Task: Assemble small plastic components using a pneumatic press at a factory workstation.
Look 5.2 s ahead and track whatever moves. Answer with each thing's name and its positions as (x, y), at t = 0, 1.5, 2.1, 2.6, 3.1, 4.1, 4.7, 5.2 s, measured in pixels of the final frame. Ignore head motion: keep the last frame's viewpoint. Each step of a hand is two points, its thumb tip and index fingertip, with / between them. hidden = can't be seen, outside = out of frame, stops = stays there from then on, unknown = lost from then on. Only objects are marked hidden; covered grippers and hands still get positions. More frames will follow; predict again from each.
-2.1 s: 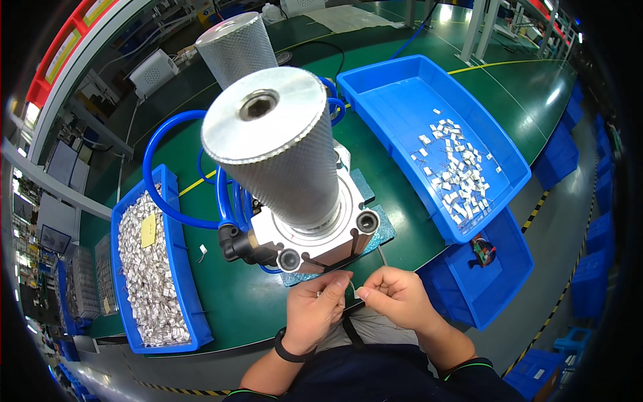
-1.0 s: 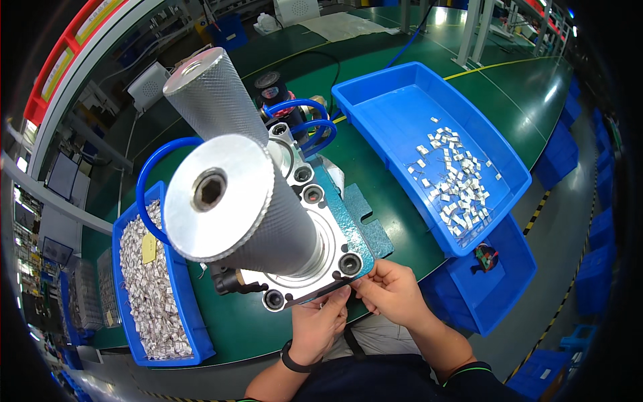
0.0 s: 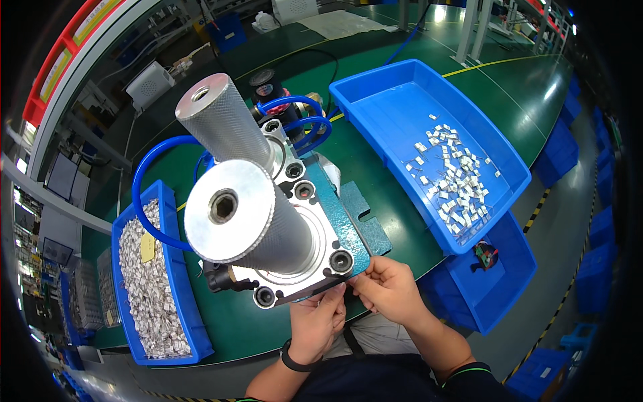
handful of small white wired components: hidden (332, 328) (326, 307) hidden hidden hidden (330, 321) (335, 328)
small white wired component: hidden (360, 300) (352, 299) (349, 291) hidden hidden hidden hidden
left hand: (339, 284)/(341, 302) (324, 289)/(354, 292) (346, 294)/(348, 291) (341, 291)/(346, 283) (339, 291)/(344, 280) (334, 291)/(342, 288) (309, 286)/(343, 285) (322, 289)/(352, 291)
right hand: (352, 278)/(354, 281) (370, 301)/(366, 292) (357, 303)/(354, 296) (356, 288)/(355, 291) (350, 278)/(350, 282) (349, 279)/(350, 282) (384, 309)/(377, 286) (346, 328)/(340, 312)

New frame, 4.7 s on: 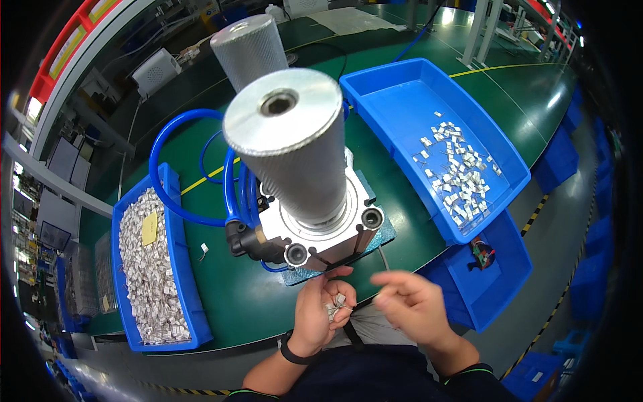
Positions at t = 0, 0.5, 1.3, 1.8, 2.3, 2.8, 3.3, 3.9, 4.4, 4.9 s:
small white wired component: hidden hidden (355, 278) (354, 299) (354, 283) hidden hidden hidden (351, 279) hidden
left hand: (315, 270)/(349, 271) (328, 274)/(357, 277) (346, 283)/(348, 281) (350, 286)/(355, 284) (345, 279)/(352, 274) (343, 275)/(347, 274) (343, 276)/(349, 273) (343, 275)/(348, 274) (348, 288)/(350, 280) (330, 277)/(353, 278)
right hand: (389, 293)/(383, 271) (351, 312)/(346, 297) (362, 282)/(356, 279) (358, 303)/(360, 304) (361, 280)/(361, 283) (353, 265)/(354, 270) (353, 266)/(355, 272) (353, 266)/(355, 271) (357, 280)/(360, 281) (419, 257)/(414, 245)

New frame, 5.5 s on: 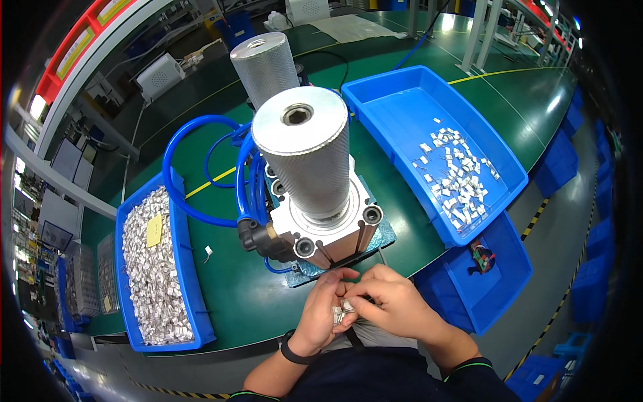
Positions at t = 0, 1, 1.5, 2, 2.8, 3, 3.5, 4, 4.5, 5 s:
handful of small white wired components: (339, 315) hidden hidden hidden hidden hidden (332, 315) (340, 310) (341, 312) (328, 300)
small white wired component: (348, 306) (357, 282) (360, 276) hidden hidden hidden (434, 229) hidden hidden hidden
left hand: (331, 274)/(355, 277) (348, 283)/(353, 284) (349, 280)/(355, 281) (348, 274)/(354, 273) (347, 275)/(355, 272) (347, 276)/(355, 269) (330, 280)/(352, 279) (324, 266)/(360, 274) (338, 276)/(362, 288) (350, 287)/(352, 285)
right hand: (356, 304)/(354, 295) (364, 287)/(364, 285) (365, 277)/(365, 281) (362, 267)/(366, 273) (360, 265)/(365, 272) (360, 265)/(365, 272) (420, 262)/(414, 261) (343, 320)/(340, 301) (359, 295)/(360, 286) (365, 282)/(371, 272)

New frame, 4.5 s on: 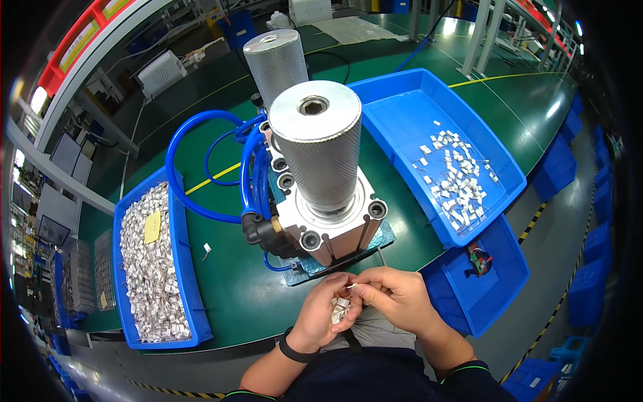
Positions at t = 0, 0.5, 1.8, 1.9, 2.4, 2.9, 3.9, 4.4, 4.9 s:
handful of small white wired components: (340, 311) (327, 299) hidden hidden hidden hidden (339, 311) (336, 313) hidden
left hand: (336, 275)/(360, 287) (349, 286)/(351, 284) (340, 277)/(344, 276) stops
right hand: (358, 294)/(359, 285) (364, 281)/(369, 272) (354, 269)/(352, 274) (354, 269)/(352, 274) (354, 268)/(352, 274) (354, 267)/(353, 274) (356, 308)/(355, 292) (360, 293)/(359, 287) (370, 278)/(366, 273)

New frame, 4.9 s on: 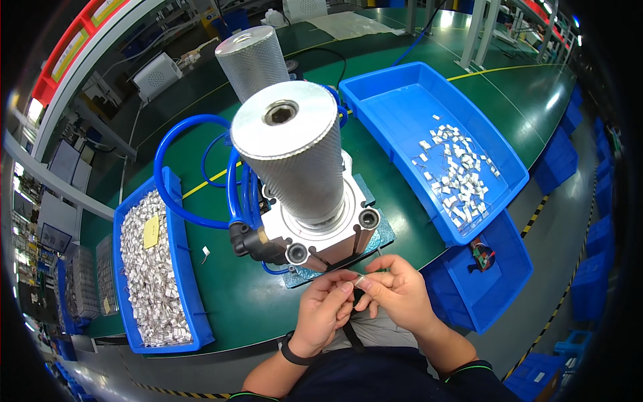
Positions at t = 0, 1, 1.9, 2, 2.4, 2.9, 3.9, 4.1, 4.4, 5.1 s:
handful of small white wired components: hidden hidden hidden hidden hidden hidden (333, 316) (340, 313) (347, 317) hidden
left hand: (345, 284)/(355, 278) (336, 284)/(343, 282) (339, 275)/(344, 283) (338, 276)/(343, 283) (339, 276)/(344, 282) (338, 275)/(344, 281) (317, 278)/(349, 280) (324, 271)/(355, 273) (336, 273)/(359, 278) (358, 290)/(364, 279)
right hand: (370, 279)/(366, 274) (368, 282)/(368, 283) (352, 267)/(356, 275) (351, 267)/(355, 274) unknown

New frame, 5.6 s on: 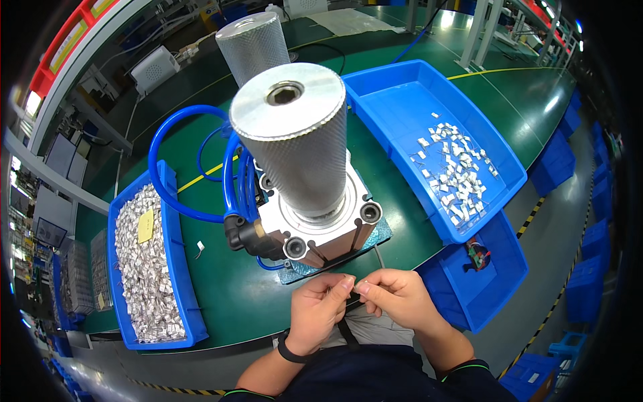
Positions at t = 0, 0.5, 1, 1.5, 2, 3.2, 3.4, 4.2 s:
small white wired component: (356, 288) hidden hidden hidden (359, 275) hidden hidden hidden
small white wired component: hidden hidden hidden hidden hidden (342, 303) (351, 290) (351, 279)
left hand: (346, 282)/(350, 280) (342, 277)/(349, 270) (341, 276)/(346, 272) (339, 276)/(346, 272) (315, 272)/(345, 273) (326, 274)/(348, 288) (334, 282)/(345, 286) (340, 282)/(345, 282)
right hand: (363, 288)/(359, 293) (356, 267)/(355, 273) (356, 258)/(354, 265) (357, 257)/(354, 263) (362, 275)/(360, 278) (354, 311)/(349, 303) (359, 297)/(361, 285) (358, 281)/(355, 281)

